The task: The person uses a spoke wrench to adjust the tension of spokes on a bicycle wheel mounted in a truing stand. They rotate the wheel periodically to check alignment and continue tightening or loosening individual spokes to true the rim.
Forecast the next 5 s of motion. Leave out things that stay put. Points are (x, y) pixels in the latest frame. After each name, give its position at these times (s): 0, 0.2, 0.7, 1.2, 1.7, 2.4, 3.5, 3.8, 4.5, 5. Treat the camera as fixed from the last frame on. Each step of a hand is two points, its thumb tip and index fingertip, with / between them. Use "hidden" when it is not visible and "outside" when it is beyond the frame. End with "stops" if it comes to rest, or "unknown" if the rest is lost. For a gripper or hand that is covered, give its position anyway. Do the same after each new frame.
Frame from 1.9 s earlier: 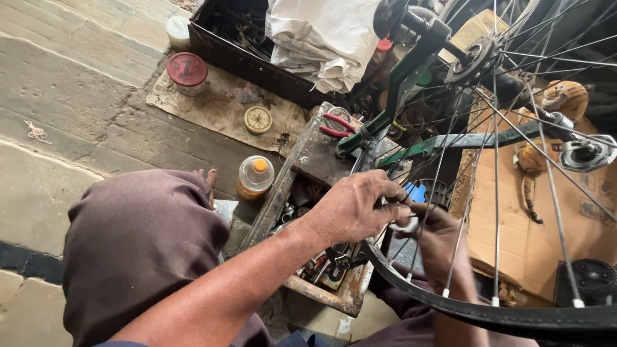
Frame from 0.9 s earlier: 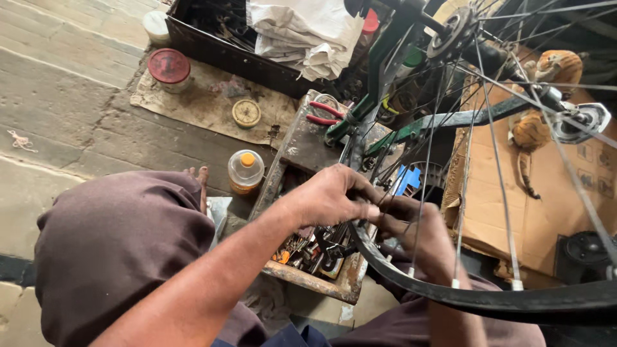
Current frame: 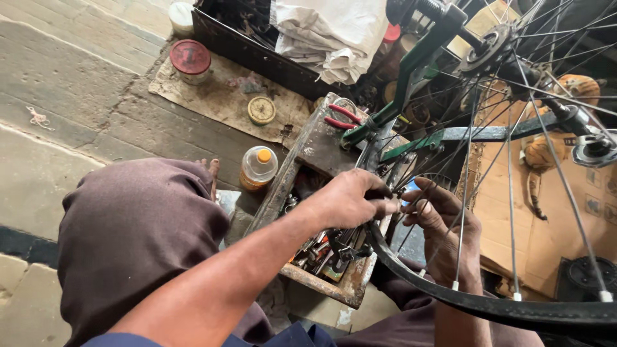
black spoked bicycle wheel: (511, 82) (515, 88) (508, 83) (524, 77) (503, 79) (522, 87) (513, 82) (516, 81) (488, 87) (456, 67)
small round metal spoke wrench: (401, 205) (402, 209) (407, 206) (389, 210) (375, 214) (407, 208) (389, 227) hidden hidden hidden
left hand: (400, 208)/(390, 192) (400, 220)/(392, 209) (398, 208)/(396, 208) (415, 253)/(428, 249) (392, 201)/(378, 195) (406, 206)/(399, 183) (392, 224)/(396, 213) (399, 235)/(391, 216) (391, 223)/(387, 213) (369, 229)/(368, 212)
right hand: (422, 206)/(421, 183) (424, 211)/(423, 185) (432, 210)/(428, 191) (425, 212)/(419, 205) (379, 219)/(376, 211) (415, 209)/(415, 198) (385, 227)/(382, 202) (396, 248)/(386, 214) (378, 238)/(371, 210) (371, 248)/(363, 206)

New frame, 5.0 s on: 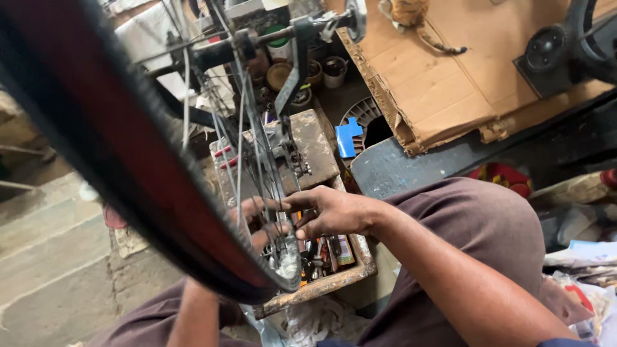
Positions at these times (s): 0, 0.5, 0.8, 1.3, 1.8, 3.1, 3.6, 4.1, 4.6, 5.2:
black spoked bicycle wheel: (212, 63) (210, 64) (210, 63) (210, 61) (204, 63) (194, 68) (246, 48) stops
small round metal spoke wrench: hidden hidden hidden hidden (277, 224) (281, 211) (291, 210) (299, 209) (302, 210) (304, 195)
left hand: (289, 226)/(285, 210) (291, 222)/(281, 214) (271, 221)/(268, 208) (292, 225)/(271, 221) (257, 210)/(257, 194) (270, 214)/(269, 209) (286, 221)/(290, 207) (285, 220)/(284, 204) (284, 204)/(278, 209) (278, 199)/(279, 195)
right hand: (302, 239)/(278, 209) (282, 228)/(278, 213) (288, 228)/(277, 210) (298, 246)/(278, 212) (284, 219)/(268, 213) (290, 229)/(272, 196) (294, 213)/(289, 199) (300, 212)/(301, 202) (309, 214)/(307, 207) (302, 197)/(298, 184)

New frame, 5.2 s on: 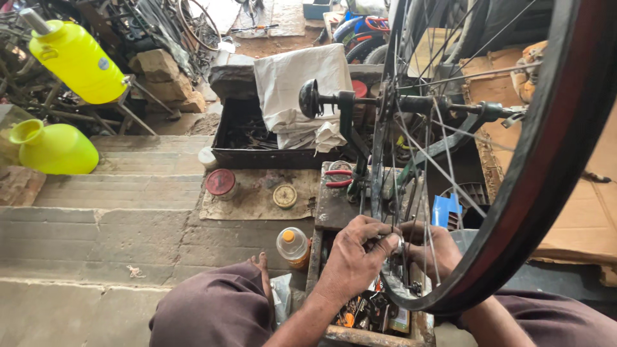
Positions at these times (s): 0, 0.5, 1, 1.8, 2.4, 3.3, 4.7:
black spoked bicycle wheel: (416, 106) (420, 105) (400, 103) (391, 108) (394, 106) (392, 105) (388, 104)
small round metal spoke wrench: (396, 245) hidden hidden (385, 245) (379, 248) stops
left hand: (396, 238)/(392, 234) (391, 238)/(382, 227) (391, 240)/(389, 235) (390, 239)/(392, 245) (385, 239)/(379, 235) (381, 230)/(380, 241) (381, 237)/(381, 231)
right hand: (395, 246)/(393, 232) (392, 257)/(391, 235) (389, 246)/(379, 232) (392, 248)/(382, 234) (382, 250)/(378, 237) (385, 247)/(377, 235) (384, 236)/(381, 225)

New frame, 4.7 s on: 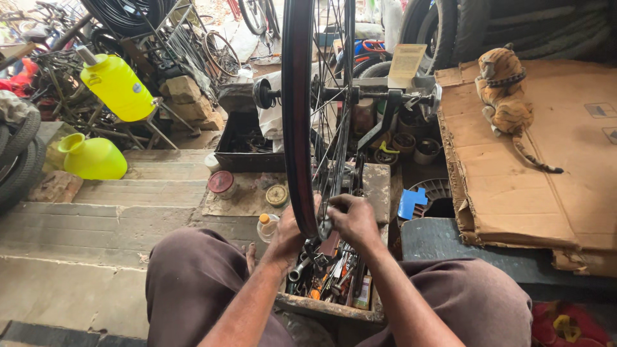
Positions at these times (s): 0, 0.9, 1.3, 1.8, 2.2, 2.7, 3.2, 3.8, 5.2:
black spoked bicycle wheel: (323, 94) (323, 96) (336, 96) (359, 98) (358, 96) (364, 99) (359, 97) stops
small round metal spoke wrench: (326, 218) (326, 219) (329, 221) (332, 222) (334, 224) (335, 223) (335, 223) (350, 222) (347, 229)
left hand: (315, 201)/(321, 200) (322, 220)/(319, 215) (329, 220)/(330, 211) (334, 217)/(337, 224) (337, 221)/(328, 212) (330, 223)/(335, 217) (329, 193)/(329, 197) (327, 193)/(333, 189) (332, 219)/(333, 210)
right hand: (329, 208)/(330, 201) (332, 222)/(329, 211) (334, 233)/(333, 221) (339, 230)/(338, 221) (342, 237)/(335, 211) (340, 228)/(345, 226) (336, 228)/(343, 232) (347, 222)/(348, 217) (351, 232)/(352, 231)

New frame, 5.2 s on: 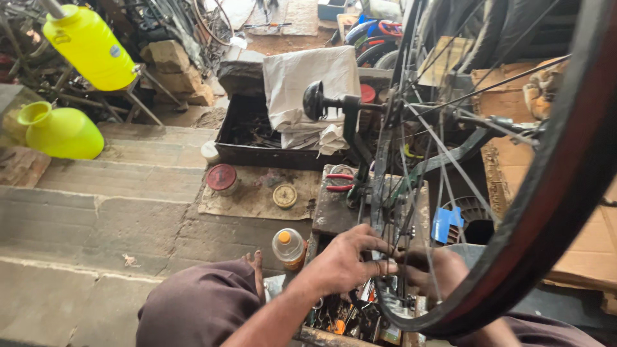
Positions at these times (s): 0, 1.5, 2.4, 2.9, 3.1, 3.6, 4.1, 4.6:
left hand: (396, 268)/(391, 252) (386, 242)/(377, 220) (385, 238)/(381, 241) (376, 261)/(377, 248) (379, 278)/(391, 261) (404, 294)/(409, 287) (393, 238)/(381, 232) (398, 244)/(389, 231)
right hand: (400, 271)/(398, 267) (392, 271)/(387, 255) (390, 269)/(385, 255) (393, 265)/(394, 250) (403, 267)/(399, 260) (412, 258)/(408, 259) (394, 262)/(396, 262) (387, 252)/(387, 243)

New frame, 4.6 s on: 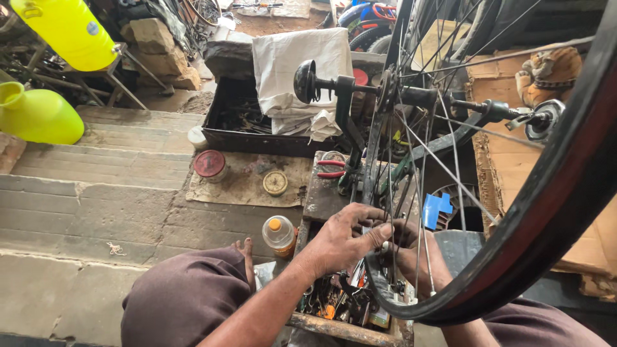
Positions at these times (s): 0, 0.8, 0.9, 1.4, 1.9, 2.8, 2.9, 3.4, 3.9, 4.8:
black spoked bicycle wheel: (419, 98) (418, 99) (418, 99) (418, 100) (416, 99) (422, 105) (418, 111) (378, 96) stops
small round metal spoke wrench: (385, 247) (384, 255) (383, 257) (386, 262) (379, 252) (382, 238) (382, 236) (384, 228) (372, 246) (371, 235)
left hand: (389, 230)/(380, 217) (388, 251)/(377, 241) (393, 249)/(376, 242) (388, 259)/(395, 255) (381, 227)/(371, 224) (377, 236)/(367, 225) (365, 235)/(356, 219) (359, 227)/(360, 218) (347, 242)/(342, 235) (358, 236)/(354, 211)
right hand: (377, 238)/(378, 230) (391, 258)/(384, 233) (391, 266)/(380, 230) (382, 263)/(373, 240) (385, 260)/(379, 240) (374, 245)/(372, 232) (372, 250)/(369, 236) (388, 230)/(387, 219) (373, 254)/(375, 237) (374, 235)/(374, 218)

